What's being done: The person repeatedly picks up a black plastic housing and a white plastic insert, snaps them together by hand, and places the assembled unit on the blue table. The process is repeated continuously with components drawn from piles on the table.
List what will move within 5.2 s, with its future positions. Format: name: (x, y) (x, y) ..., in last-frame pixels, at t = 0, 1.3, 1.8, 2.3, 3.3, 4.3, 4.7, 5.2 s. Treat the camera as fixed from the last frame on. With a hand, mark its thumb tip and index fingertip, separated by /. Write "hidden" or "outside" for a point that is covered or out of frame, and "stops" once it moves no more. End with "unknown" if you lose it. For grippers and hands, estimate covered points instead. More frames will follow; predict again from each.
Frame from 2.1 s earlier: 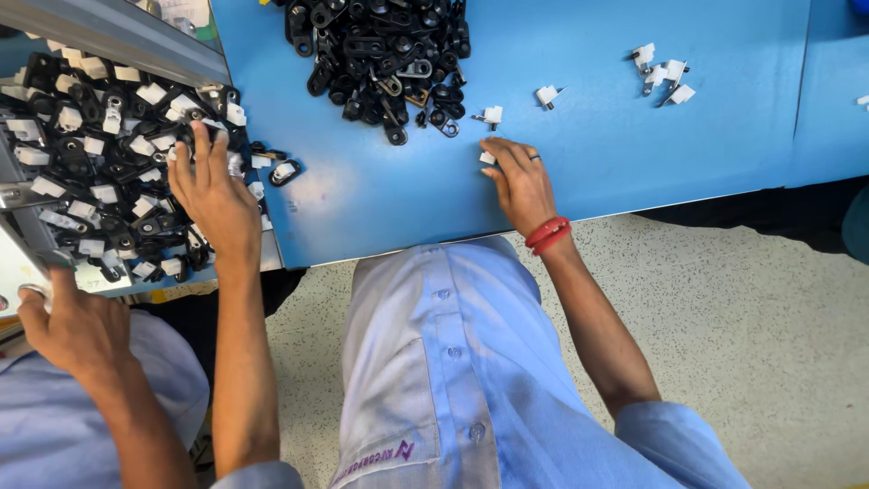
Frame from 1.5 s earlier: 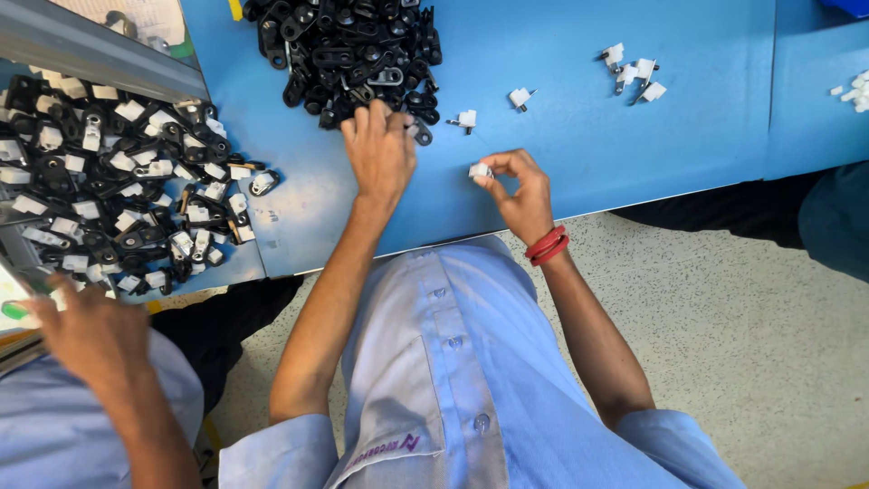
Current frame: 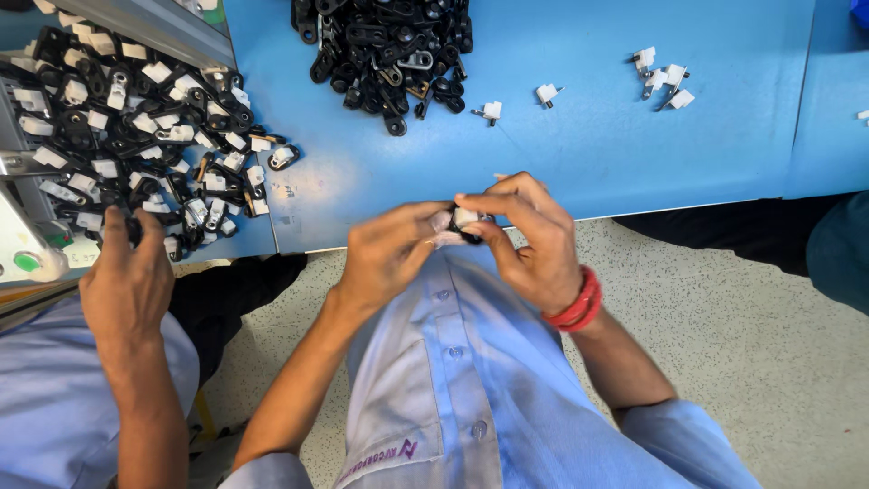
white plastic insert: (466, 217) (491, 233) (477, 254) (494, 246) (191, 127) hidden hidden hidden
black plastic housing: (459, 225) (465, 225) (465, 226) (488, 214) hidden hidden hidden hidden
white plastic insert: hidden hidden hidden hidden hidden (513, 150) (462, 168) (458, 210)
black plastic housing: hidden hidden hidden hidden hidden hidden (446, 170) (443, 228)
bunch of white inserts: (661, 79) (661, 79) (661, 79) (661, 79) (653, 85) (483, 152) stops
left hand: (434, 232)/(438, 216) (431, 226)/(441, 226) (449, 225)/(454, 220) (466, 230)/(480, 209) (205, 153)/(178, 118) (443, 128)/(436, 111) (438, 193)/(443, 155) (423, 206)/(444, 216)
right hand: (473, 225)/(466, 201) (462, 239)/(496, 217) (456, 277)/(473, 240) (463, 273)/(495, 226) (658, 83)/(711, 59) (506, 160)/(521, 133) (460, 179)/(465, 156) (460, 211)/(461, 193)

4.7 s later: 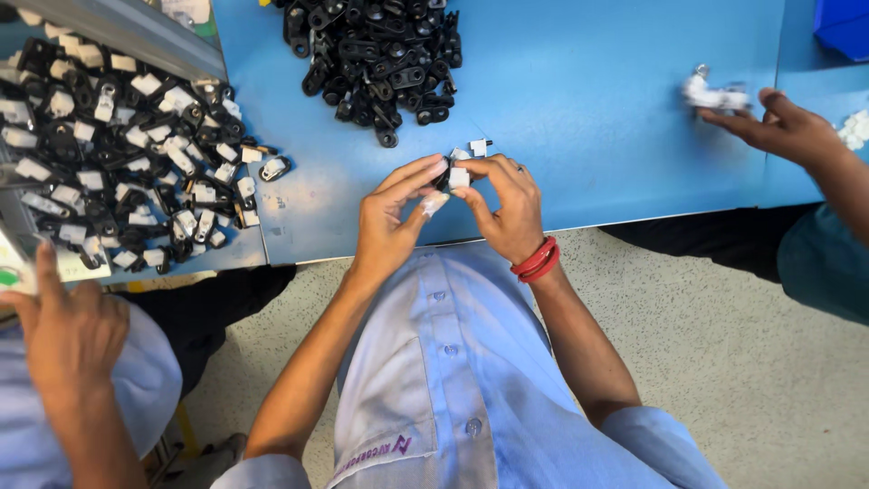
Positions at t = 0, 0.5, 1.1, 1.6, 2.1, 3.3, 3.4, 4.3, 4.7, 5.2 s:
white plastic insert: (459, 177) (456, 218) (446, 211) (453, 231) (485, 217) (491, 216) (499, 217) (470, 236) (467, 218) (471, 209)
black plastic housing: (443, 178) (441, 236) (436, 213) (446, 218) (472, 218) (465, 205) (474, 206) (465, 209) (467, 193) (469, 184)
left hand: (435, 200)/(440, 163) (421, 213)/(441, 224) (439, 232)/(426, 218) (445, 232)/(450, 232) (457, 235)/(465, 221) (441, 208)/(451, 203) (437, 207)/(452, 206) (451, 231)/(460, 203) (437, 210)/(448, 194) (442, 203)/(444, 181)
right hand: (457, 187)/(462, 165) (458, 219)/(459, 201) (451, 217)/(450, 192) (442, 242)/(464, 214) (473, 226)/(507, 208) (458, 215)/(493, 199) (470, 216)/(507, 203) (451, 257)/(474, 221) (451, 238)/(478, 204) (452, 222)/(480, 192)

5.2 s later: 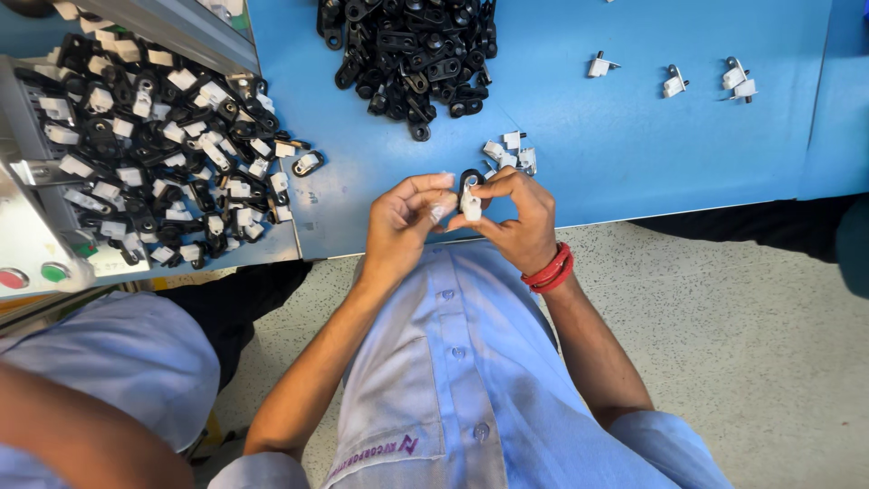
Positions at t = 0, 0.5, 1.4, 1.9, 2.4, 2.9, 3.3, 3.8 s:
white plastic insert: hidden (471, 186) (471, 186) (471, 186) (460, 169) (452, 166) (460, 215) (460, 200)
black plastic housing: hidden hidden hidden hidden (426, 145) (438, 183) (438, 220) (444, 202)
bunch of white inserts: (737, 82) (737, 82) (542, 109) (523, 138) (511, 145) stops
left hand: (444, 201)/(446, 179) (250, 129)/(222, 110) (393, 175)/(383, 150) (452, 119)/(452, 90) (418, 150)/(405, 119) (430, 193)/(423, 171) (429, 199)/(455, 212) (429, 215)/(417, 217)
right hand: (453, 220)/(480, 189) (549, 153)/(607, 103) (537, 123)/(538, 103) (532, 150)/(532, 136) (460, 172)/(462, 155) (446, 181)/(439, 155) (465, 214)/(450, 198) (457, 204)/(456, 176)

